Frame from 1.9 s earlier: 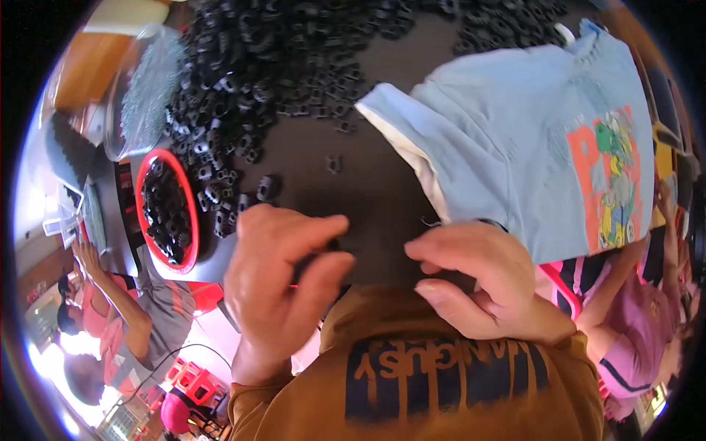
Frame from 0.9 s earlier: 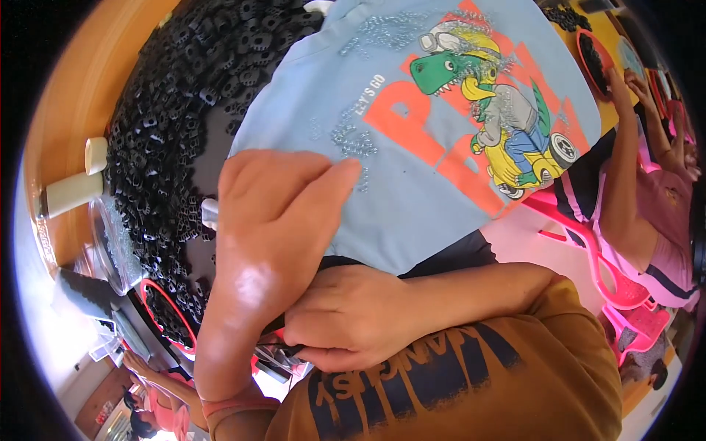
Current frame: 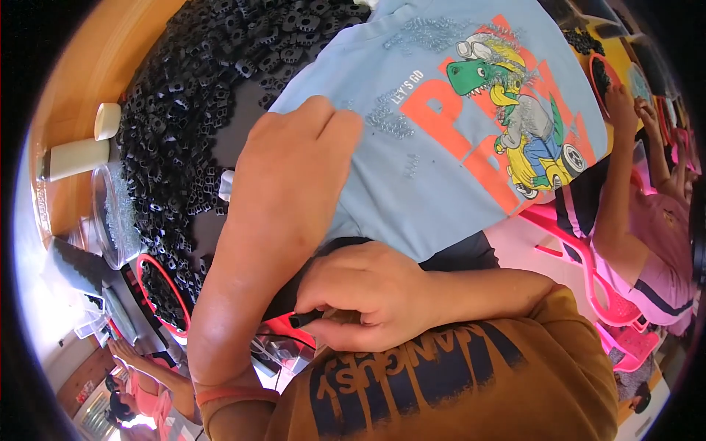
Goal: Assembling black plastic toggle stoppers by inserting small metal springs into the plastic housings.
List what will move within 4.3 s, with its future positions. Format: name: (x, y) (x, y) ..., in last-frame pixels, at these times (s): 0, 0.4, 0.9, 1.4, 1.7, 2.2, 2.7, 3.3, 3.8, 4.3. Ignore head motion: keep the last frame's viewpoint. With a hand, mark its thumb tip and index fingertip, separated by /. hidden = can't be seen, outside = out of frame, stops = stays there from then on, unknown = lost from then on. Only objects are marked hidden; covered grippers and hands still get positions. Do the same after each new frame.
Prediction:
black plastic toggle housing: (304, 319) (304, 313) (304, 305) (312, 284) (311, 284) (305, 290) (329, 280) (312, 277) (311, 285) (308, 292)
small metal spring: hidden hidden (311, 165) (285, 286) (292, 280) (293, 291) (300, 285) (308, 278) (307, 286) hidden
black plastic toggle plunger: (228, 235) (228, 235) (228, 235) (228, 235) (228, 235) (228, 235) (228, 235) (235, 230) (282, 294) (288, 292)
left hand: (338, 152)/(342, 142) (335, 152)/(335, 143) (295, 180)/(306, 157) (281, 293)/(276, 268) (286, 290)/(281, 268) (274, 295)/(271, 282) (305, 307)/(301, 276) (232, 242)/(227, 225) (281, 309)/(270, 278) (277, 297)/(278, 279)
right hand: (316, 335)/(316, 312) (314, 327)/(315, 306) (314, 321)/(308, 301) (314, 297)/(313, 279) (316, 293)/(311, 277) (313, 299)/(307, 283) (323, 292)/(316, 272) (317, 288)/(309, 272) (314, 296)/(310, 278) (316, 296)/(311, 286)

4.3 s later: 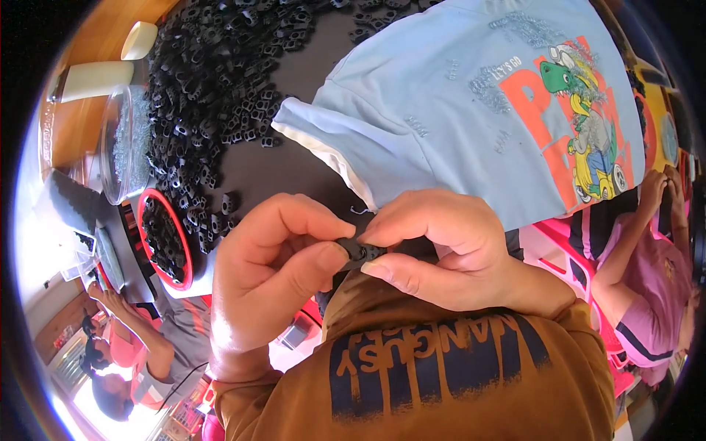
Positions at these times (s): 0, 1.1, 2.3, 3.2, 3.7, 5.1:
black plastic toggle housing: (370, 254) (386, 229) hidden hidden hidden hidden
left hand: (334, 253)/(337, 231) (378, 238)/(384, 215) unknown
right hand: (376, 259)/(376, 246) (389, 244)/(380, 239) (371, 274)/(363, 257) (374, 260)/(361, 243) (378, 261)/(366, 245) (382, 253)/(367, 239)

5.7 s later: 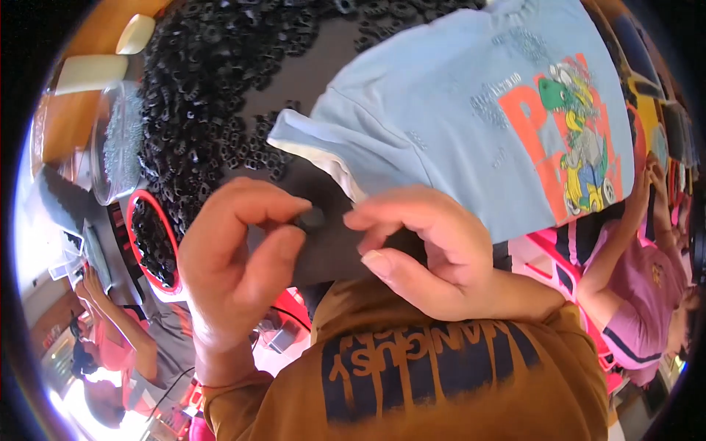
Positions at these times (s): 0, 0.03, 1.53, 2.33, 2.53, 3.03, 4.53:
black plastic toggle housing: (311, 218) (323, 228) (355, 277) (394, 236) (387, 243) hidden (375, 258)
small metal spring: hidden hidden hidden (361, 218) (376, 243) hidden hidden
left hand: (280, 221)/(282, 199) (294, 233)/(294, 209) (428, 93)/(433, 81) (329, 218)/(331, 200) (341, 245)/(352, 226) (389, 270)/(387, 251) (339, 284)/(354, 246)
right hand: (376, 258)/(365, 226) (374, 260)/(363, 220) (362, 296)/(350, 263) (386, 254)/(381, 216) (382, 261)/(377, 226) (404, 264)/(396, 225) (377, 275)/(365, 240)

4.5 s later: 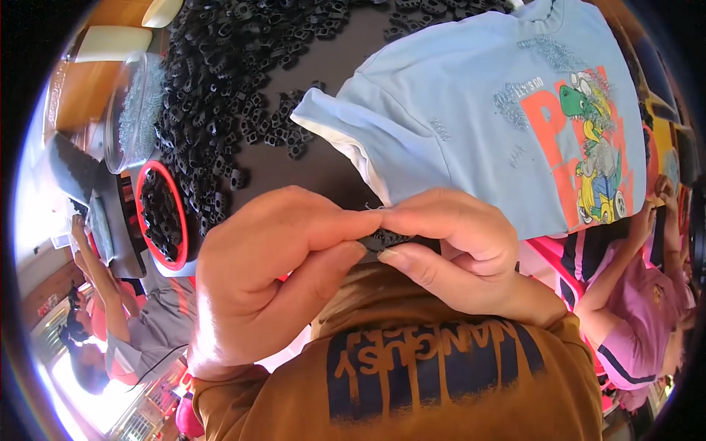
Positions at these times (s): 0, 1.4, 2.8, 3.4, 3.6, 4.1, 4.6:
black plastic toggle housing: (387, 239) (397, 210) outside hidden hidden hidden hidden
black plastic toggle plunger: (368, 243) (379, 205) hidden hidden hidden hidden hidden
black plastic toggle housing: (237, 179) (237, 179) (237, 179) (237, 179) (237, 179) (245, 175) (343, 248)
left hand: (348, 260)/(367, 223) (366, 221)/(372, 180) outside (405, 139)/(427, 91) (312, 249)/(307, 228) (249, 189)/(234, 170) (336, 266)/(315, 232)
right hand: (387, 258)/(378, 219) (395, 231)/(394, 192) (404, 240)/(373, 225) (385, 276)/(370, 259) (385, 274)/(366, 263) (388, 245)/(367, 234) (375, 280)/(356, 223)

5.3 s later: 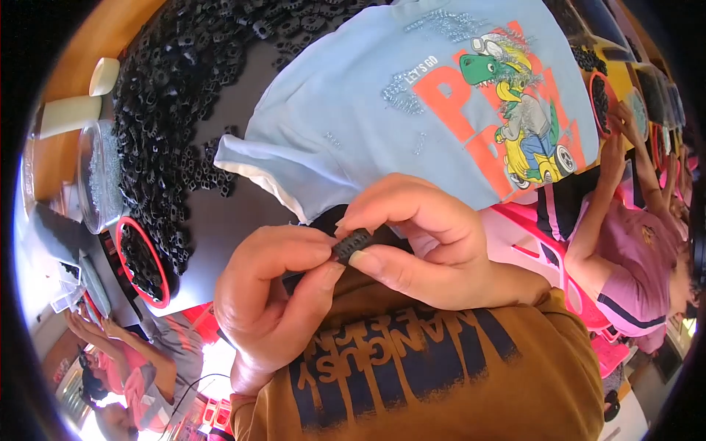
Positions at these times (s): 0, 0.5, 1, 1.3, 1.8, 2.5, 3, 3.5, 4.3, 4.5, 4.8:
black plastic toggle housing: (352, 246) (377, 266) (417, 262) (422, 240) (356, 263) (317, 297) hidden hidden (289, 270) (279, 270) (283, 263)
small metal spring: hidden hidden hidden (389, 148) (337, 275) (305, 301) hidden hidden hidden (284, 269) (285, 268)
left hand: (329, 270)/(318, 253) (338, 250)/(340, 231) (406, 164)/(413, 142) (369, 171)/(368, 150) (318, 284)/(317, 262) (283, 297)/(280, 289) (301, 317)/(289, 294) (297, 304)/(281, 278) (275, 282)/(268, 268) (268, 280)/(265, 267) (269, 273)/(265, 260)
right hand: (367, 260)/(350, 227) (380, 280)/(380, 255) (407, 280)/(408, 254) (405, 267)/(407, 239) (361, 278)/(354, 259) (323, 308)/(310, 293) (317, 302)/(302, 286) (314, 294)/(293, 278) (302, 286)/(282, 265) (298, 269)/(276, 264) (300, 255)/(277, 252)

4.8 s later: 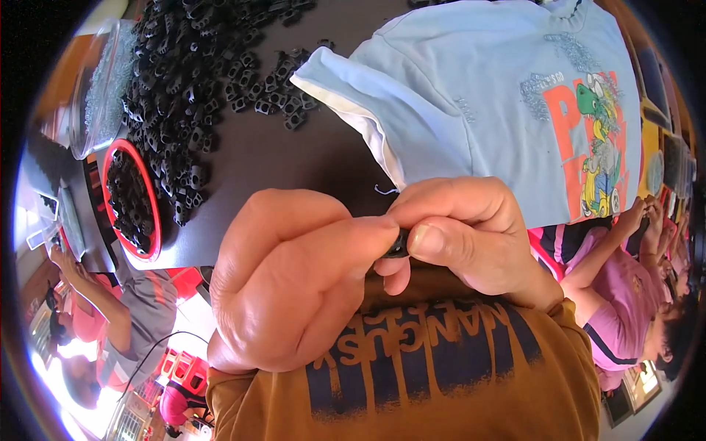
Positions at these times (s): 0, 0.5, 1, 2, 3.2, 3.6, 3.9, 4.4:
black plastic toggle housing: (398, 244) (407, 248) (390, 248) (384, 241) (374, 238) (383, 231) (391, 228) (372, 222)
black plastic toggle plunger: hidden hidden hidden (358, 242) (352, 232) (368, 229) hidden hidden
left hand: (358, 251)/(366, 233) (356, 263)/(407, 223) (296, 143)/(288, 124) (338, 250)/(353, 220) (334, 245)/(363, 202) (342, 247)/(361, 206) (361, 238)/(368, 206) (371, 228)/(374, 192)
right hand: (420, 235)/(380, 225) (415, 254)/(383, 230) (401, 267)/(373, 239) (395, 260)/(373, 239) (374, 254)/(370, 243) (395, 247)/(371, 233) (403, 246)/(376, 235) (391, 240)/(352, 227)

